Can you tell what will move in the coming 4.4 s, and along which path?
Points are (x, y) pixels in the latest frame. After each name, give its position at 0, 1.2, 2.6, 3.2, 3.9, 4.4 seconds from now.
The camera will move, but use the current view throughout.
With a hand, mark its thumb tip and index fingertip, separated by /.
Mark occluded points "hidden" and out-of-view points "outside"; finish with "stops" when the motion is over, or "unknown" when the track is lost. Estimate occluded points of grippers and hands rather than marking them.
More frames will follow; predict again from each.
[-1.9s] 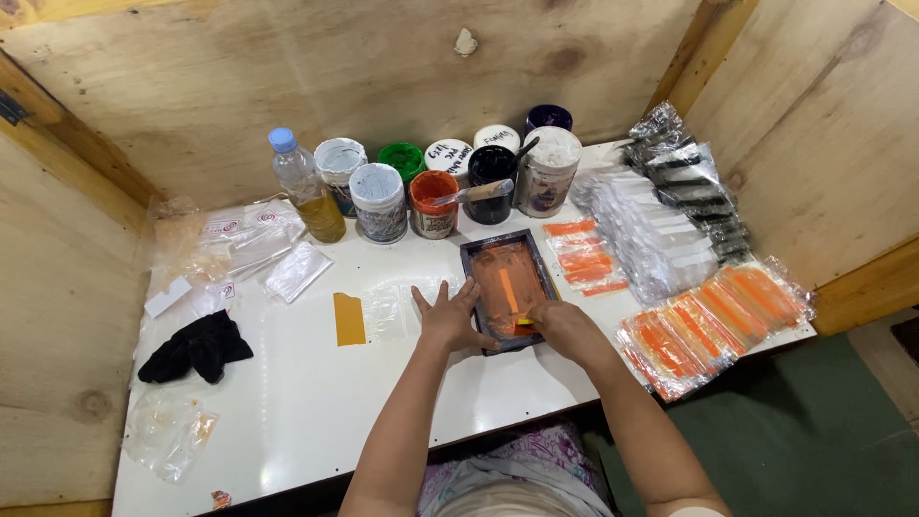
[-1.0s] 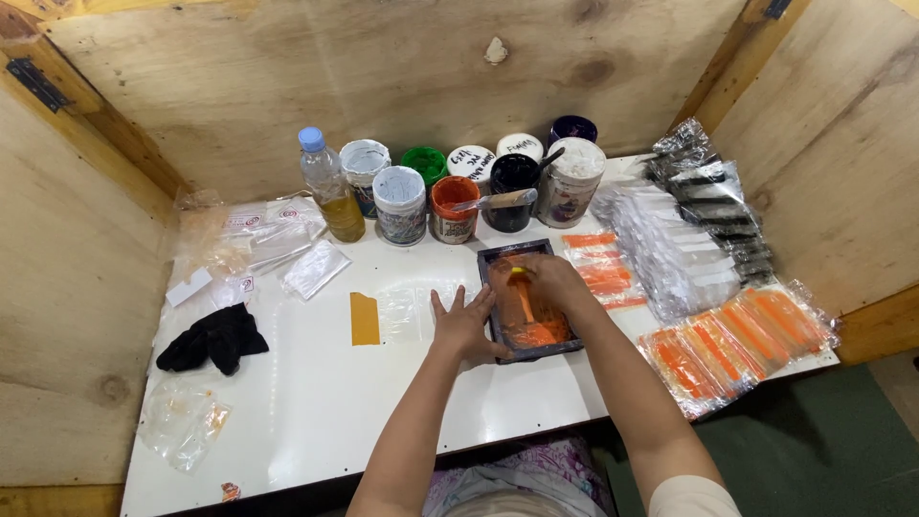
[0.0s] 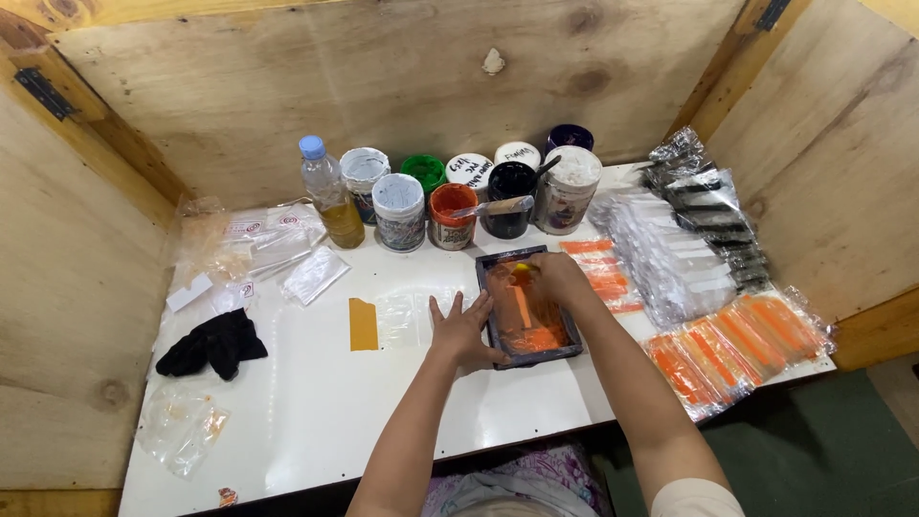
small yellow squeegee: (523, 269) (514, 279) (530, 309) (517, 275) (527, 332) (519, 275)
right hand: (532, 275)/(525, 269) (521, 281)/(520, 279) (539, 316)/(537, 316) (528, 273)/(520, 275) (549, 334)/(538, 334) (526, 284)/(523, 283)

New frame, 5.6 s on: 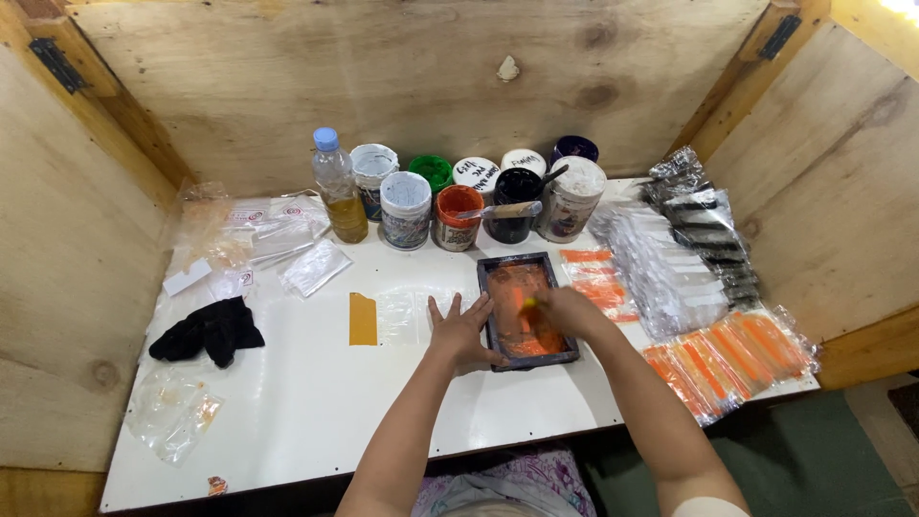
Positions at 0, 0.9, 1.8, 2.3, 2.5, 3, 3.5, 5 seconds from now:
small yellow squeegee: (530, 303) (538, 317) (516, 309) (526, 314) (522, 273) (515, 298) (526, 321) (512, 279)
right hand: (538, 311)/(537, 311) (546, 321)/(543, 318) (532, 325)/(520, 312) (532, 323)/(529, 319) (530, 281)/(526, 279) (532, 328)/(526, 307) (536, 330)/(527, 328) (526, 290)/(517, 279)

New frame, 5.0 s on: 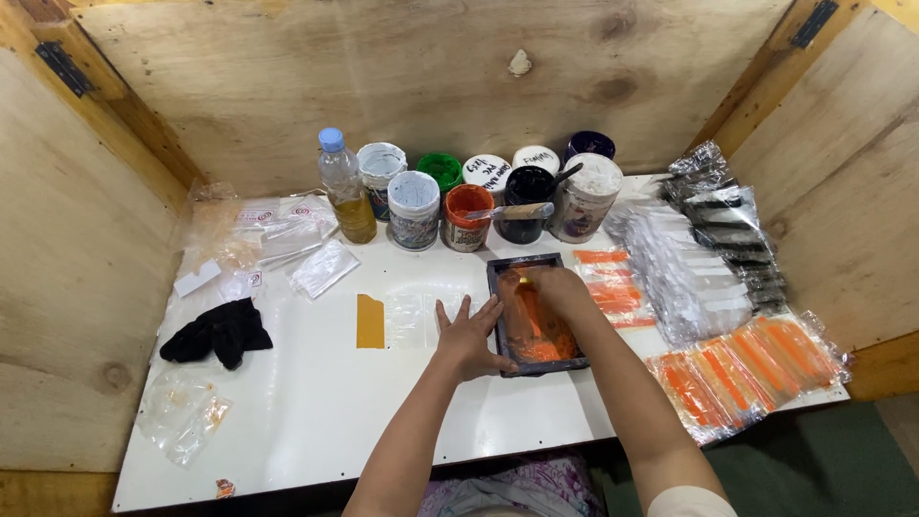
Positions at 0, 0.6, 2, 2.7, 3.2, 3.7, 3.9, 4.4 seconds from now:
small yellow squeegee: (524, 280) (529, 343) (542, 303) (521, 314) (539, 297) (531, 291) (534, 318) (544, 298)
right hand: (538, 292)/(529, 280) (544, 347)/(533, 342) (550, 314)/(546, 310) (543, 327)/(525, 317) (542, 307)/(542, 305) (538, 298)/(541, 294) (539, 328)/(540, 320) (547, 308)/(544, 303)

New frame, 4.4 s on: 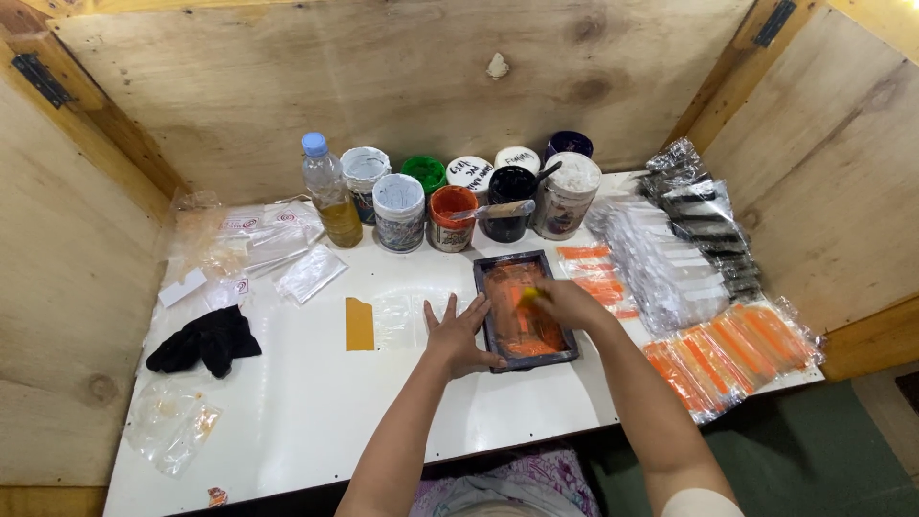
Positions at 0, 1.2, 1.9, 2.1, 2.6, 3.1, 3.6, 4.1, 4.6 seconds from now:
small yellow squeegee: (530, 294) (522, 323) (513, 286) (518, 311) (529, 312) (512, 278) (516, 333) (517, 274) (499, 303)
right hand: (533, 304)/(530, 300) (530, 326)/(525, 328) (524, 291)/(522, 285) (528, 333)/(525, 314) (536, 318)/(532, 318) (522, 282)/(514, 276) (538, 339)/(524, 331) (523, 283)/(515, 277) (499, 311)/(499, 305)

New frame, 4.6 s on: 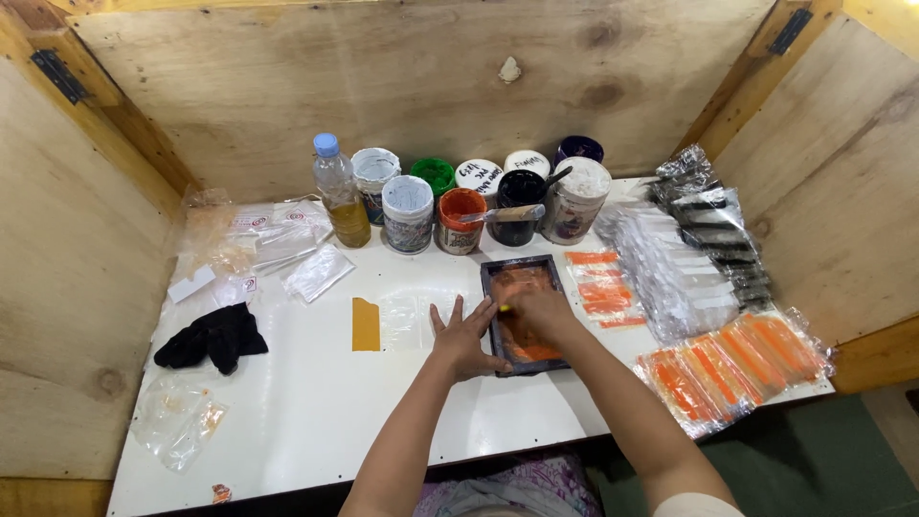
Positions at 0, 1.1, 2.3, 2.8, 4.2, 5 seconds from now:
small yellow squeegee: (505, 307) (515, 312) (508, 288) (526, 296) (523, 281) (509, 336)
right hand: (506, 315)/(505, 310) (536, 332)/(521, 317) (526, 295)/(519, 295) (533, 305)/(528, 304) (535, 296)/(533, 291) (520, 347)/(518, 340)

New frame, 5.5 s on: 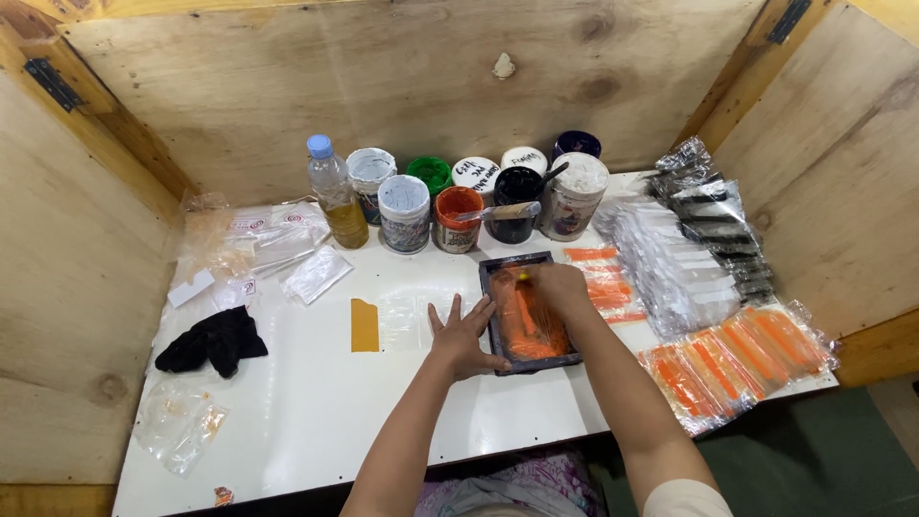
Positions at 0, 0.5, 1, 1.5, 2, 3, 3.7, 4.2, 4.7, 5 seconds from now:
small yellow squeegee: (523, 277) (530, 345) (526, 283) (521, 294) (529, 333) (523, 272) (526, 325) (534, 315) (522, 276) (521, 285)
right hand: (532, 285)/(527, 277) (549, 348)/(544, 346) (531, 288)/(526, 286) (530, 298)/(530, 296) (542, 343)/(533, 336) (531, 279)/(524, 275) (532, 344)/(528, 328) (542, 321)/(538, 318) (531, 277)/(526, 278) (531, 286)/(530, 286)

